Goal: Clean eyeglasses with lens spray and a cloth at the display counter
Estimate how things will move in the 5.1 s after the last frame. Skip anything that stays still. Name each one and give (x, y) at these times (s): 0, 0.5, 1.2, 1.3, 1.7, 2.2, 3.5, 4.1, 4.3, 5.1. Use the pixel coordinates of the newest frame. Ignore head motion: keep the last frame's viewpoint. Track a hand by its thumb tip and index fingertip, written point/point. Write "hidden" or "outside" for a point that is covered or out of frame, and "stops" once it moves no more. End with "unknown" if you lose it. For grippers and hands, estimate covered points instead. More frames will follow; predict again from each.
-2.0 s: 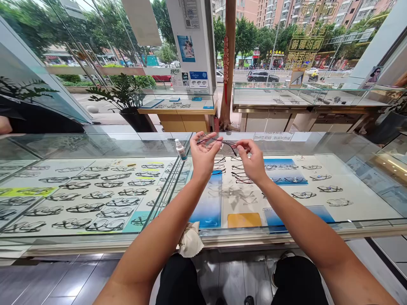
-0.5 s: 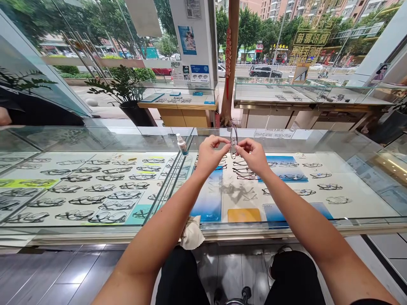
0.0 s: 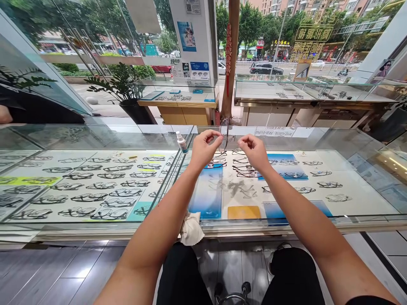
red thin-framed eyeglasses: (227, 140) (216, 135) (212, 171) (211, 172) (210, 172) (209, 171) (233, 139) (229, 137) (229, 139) (235, 142)
left hand: (222, 137)/(222, 139) (211, 136)/(212, 137) (211, 172)/(209, 172) (210, 174)/(208, 173) (208, 169)/(208, 168) (210, 167)/(210, 165) (233, 141)/(230, 142) (231, 139)/(227, 141) (231, 141)/(227, 143) (236, 145)/(232, 147)
right hand: (236, 141)/(240, 146) (240, 139)/(245, 145) (242, 142)/(248, 146) (242, 142)/(247, 146) (243, 142)/(247, 146) (240, 136)/(246, 151) (233, 143)/(237, 147) (248, 134)/(249, 139) (257, 130)/(257, 134) (237, 140)/(245, 134)

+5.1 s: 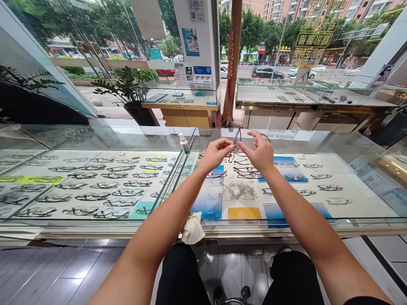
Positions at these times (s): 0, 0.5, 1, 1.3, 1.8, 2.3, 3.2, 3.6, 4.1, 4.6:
red thin-framed eyeglasses: (237, 143) (236, 142) (229, 142) (221, 138) (233, 141) (241, 138) (243, 138) (240, 140) (231, 145) (241, 139)
small lens spray bottle: (184, 143) (184, 143) (184, 143) (184, 143) (184, 143) (191, 141) (208, 135) (211, 141) (218, 142) (228, 147)
left hand: (237, 146)/(234, 148) (237, 146)/(234, 148) (232, 140)/(228, 142) (224, 134)/(220, 136) (236, 144)/(232, 146) (204, 132)/(193, 123) (203, 125)/(209, 134) (205, 122)/(215, 141) (219, 130)/(221, 144) (231, 141)/(227, 152)
right hand: (239, 142)/(246, 136) (246, 145)/(248, 131) (244, 145)/(245, 144) (241, 146)/(244, 152) (229, 151)/(228, 148) (237, 146)/(232, 141) (240, 142)/(236, 140) (237, 144)/(233, 146) (232, 149)/(228, 151) (240, 139)/(235, 141)

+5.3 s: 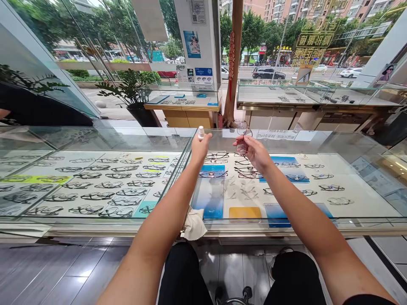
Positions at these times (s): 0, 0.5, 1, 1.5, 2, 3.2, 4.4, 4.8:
red thin-framed eyeglasses: (242, 138) (241, 138) (242, 138) (244, 137) (243, 138) (249, 133) (248, 138) (247, 140)
beige cleaning cloth: (194, 225) (194, 225) (194, 225) (194, 225) (198, 220) (235, 136) (236, 149) (237, 152)
right hand: (243, 138)/(237, 140) (243, 137)/(238, 139) (244, 136)/(238, 139) (246, 135)/(240, 138) (244, 136)/(239, 139) (249, 133)/(244, 135) stops

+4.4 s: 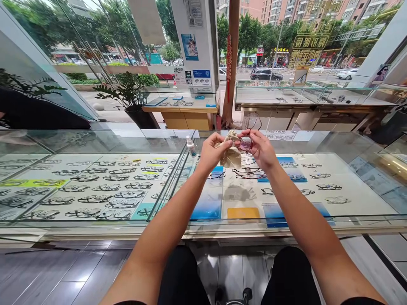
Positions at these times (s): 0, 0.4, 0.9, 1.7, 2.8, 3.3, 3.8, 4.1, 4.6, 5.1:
red thin-framed eyeglasses: (244, 139) (243, 141) (248, 136) (249, 133) (260, 128) (259, 128) (251, 136) (250, 137) (238, 140) (238, 141)
beige cleaning cloth: (231, 150) (231, 152) (231, 157) (232, 160) (234, 163) (234, 167) (236, 171) (233, 160) (221, 147) (222, 146)
left hand: (235, 141)/(224, 145) (237, 142)/(228, 145) (232, 148)/(225, 143) (239, 153)/(229, 152) (225, 178)/(224, 173) (242, 157)/(237, 162) (237, 159)/(235, 159) (232, 143)/(229, 147) (226, 131)/(214, 148) (225, 131)/(218, 146)
right hand: (249, 133)/(244, 134) (247, 133)/(242, 136) (252, 131)/(245, 134) (253, 132)/(246, 135) (264, 126)/(255, 130) (263, 127)/(254, 131) (253, 129)/(248, 133) (251, 131)/(246, 134) (242, 140)/(235, 143) (238, 143)/(232, 145)

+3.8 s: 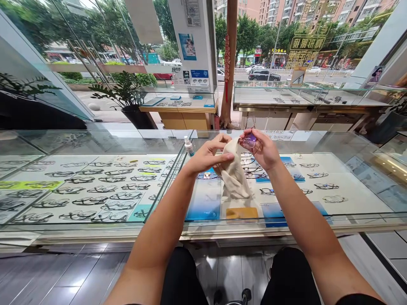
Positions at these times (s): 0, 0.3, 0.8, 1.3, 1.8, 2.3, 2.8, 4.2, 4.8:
red thin-framed eyeglasses: (249, 136) (248, 137) (236, 140) (236, 141) (225, 153) (231, 143) (227, 153) (240, 140) (241, 139)
beige cleaning cloth: (234, 171) (232, 160) (221, 146) (222, 145) (212, 141) (212, 133) (209, 135) (230, 157) (231, 158)
left hand: (236, 159)/(234, 159) (230, 143)/(227, 147) (224, 131)/(212, 148) (223, 131)/(216, 146) (207, 124)/(207, 131) (215, 128)/(213, 123) (209, 127)/(207, 122) (228, 136)/(225, 137) (230, 136)/(222, 145)
right hand: (251, 129)/(246, 133) (249, 131)/(244, 134) (240, 140)/(233, 143) (236, 142)/(230, 145) (228, 158)/(225, 163) (234, 146)/(229, 151) (228, 157)/(225, 162) (240, 137)/(234, 140) (240, 136)/(236, 141)

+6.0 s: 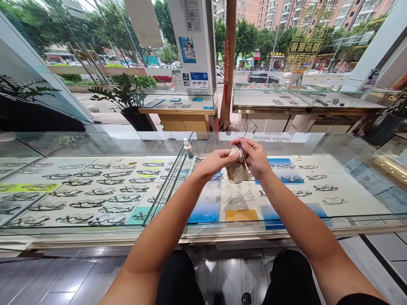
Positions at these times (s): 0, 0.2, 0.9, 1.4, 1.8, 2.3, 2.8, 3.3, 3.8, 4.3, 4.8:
red thin-framed eyeglasses: (241, 138) (240, 137) (238, 136) (236, 138) (203, 120) (193, 122) (193, 123) (238, 136) (240, 138) (236, 139) (237, 139)
beige cleaning cloth: (237, 167) (236, 165) (234, 159) (233, 161) (223, 142) (220, 138) (219, 138) (234, 157) (236, 159) (242, 164) (240, 165)
left hand: (242, 155)/(240, 161) (242, 157)/(242, 158) (242, 154)/(241, 158) (244, 158)/(232, 163) (220, 134)/(220, 134) (213, 128)/(211, 127) (212, 127)/(210, 128) (243, 155)/(239, 155) (242, 154)/(239, 159) (246, 164)/(238, 164) (245, 154)/(239, 160)
right hand: (240, 139)/(232, 144) (240, 139)/(231, 145) (240, 138)/(230, 139) (237, 142)/(227, 144) (243, 139)/(244, 152) (223, 151)/(227, 159) (241, 152)/(240, 155) (239, 140)/(235, 144) (238, 142)/(234, 145) stops

